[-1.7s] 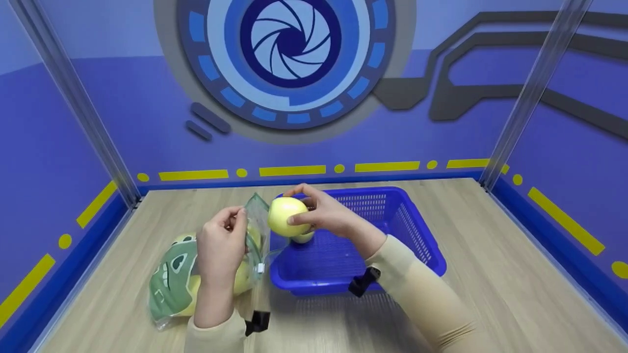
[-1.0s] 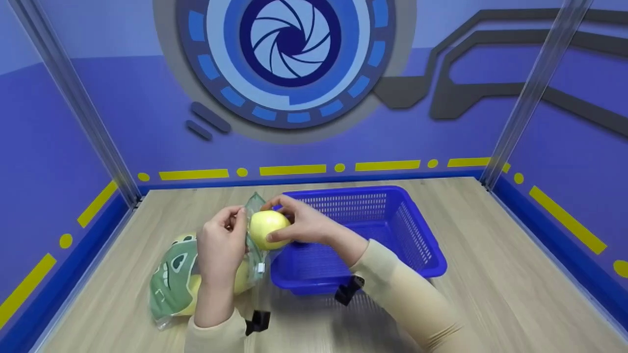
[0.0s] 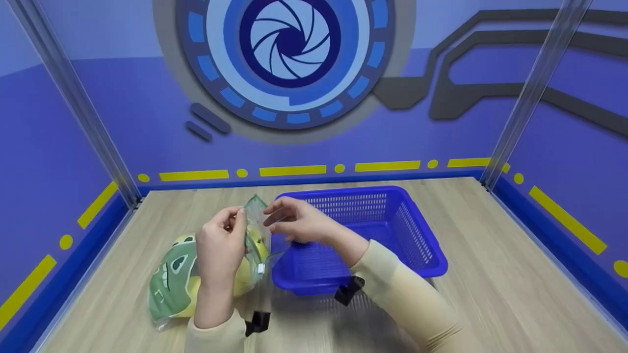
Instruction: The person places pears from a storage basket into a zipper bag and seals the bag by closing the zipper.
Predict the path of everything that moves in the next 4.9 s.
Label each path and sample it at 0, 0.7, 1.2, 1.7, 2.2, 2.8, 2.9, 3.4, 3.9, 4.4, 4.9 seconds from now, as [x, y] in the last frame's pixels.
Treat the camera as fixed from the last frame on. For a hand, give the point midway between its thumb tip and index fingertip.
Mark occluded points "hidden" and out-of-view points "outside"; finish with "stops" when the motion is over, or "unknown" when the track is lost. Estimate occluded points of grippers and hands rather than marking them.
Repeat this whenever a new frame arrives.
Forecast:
right hand: [270, 225] [281, 214] [286, 208] [293, 205] [298, 206] [299, 216] [299, 219] [300, 229] [300, 235] [300, 235] [301, 227]

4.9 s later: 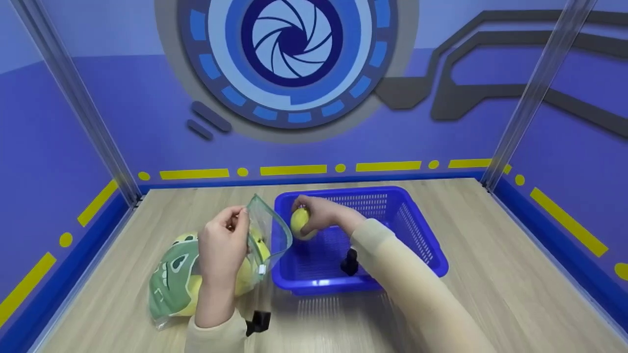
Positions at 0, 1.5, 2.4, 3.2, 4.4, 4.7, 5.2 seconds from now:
clear zipper bag with green print: [204, 270] [205, 270] [205, 270] [203, 270] [209, 269] [213, 267] [205, 235]
yellow pear: [303, 224] [307, 199] [294, 208] [265, 234] [248, 240] [245, 238] hidden
left hand: [252, 215] [252, 215] [250, 214] [248, 213] [242, 212] [235, 208] [165, 168]
right hand: [302, 227] [307, 196] [298, 205] [266, 232] [286, 247] [281, 241] [251, 196]

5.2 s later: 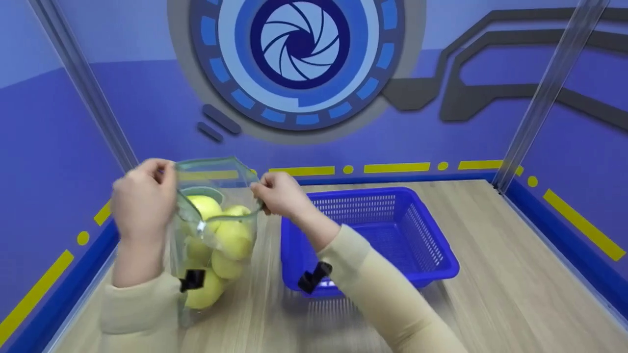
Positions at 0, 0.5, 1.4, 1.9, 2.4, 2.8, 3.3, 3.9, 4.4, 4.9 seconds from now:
clear zipper bag with green print: [214, 233] [212, 229] [204, 225] [198, 228] [197, 218] [206, 228] [208, 227] [214, 229] stops
left hand: [176, 169] [162, 155] [156, 206] [134, 201] [120, 180] [134, 184] [131, 182] [140, 181] [148, 180] [143, 180]
right hand: [259, 196] [244, 167] [255, 152] [242, 158] [263, 162] [271, 171] [247, 155] [156, 181] [156, 183] [163, 182]

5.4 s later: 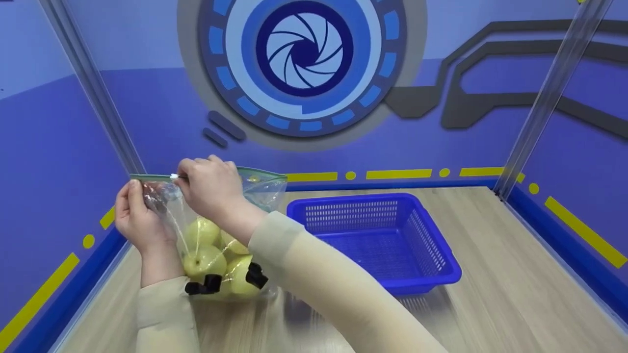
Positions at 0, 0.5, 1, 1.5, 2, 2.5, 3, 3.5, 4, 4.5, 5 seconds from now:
clear zipper bag with green print: [218, 233] [217, 234] [214, 235] [212, 236] [210, 237] [208, 236] [208, 236] [207, 237] [210, 240] [211, 239] [211, 254]
left hand: [142, 183] [140, 184] [136, 187] [133, 188] [130, 190] [131, 190] [129, 192] [128, 194] [128, 195] [189, 198] unknown
right hand: [183, 182] [194, 184] [209, 184] [225, 183] [244, 181] [261, 180] [273, 178] [270, 182] [235, 298] [238, 262] [229, 262]

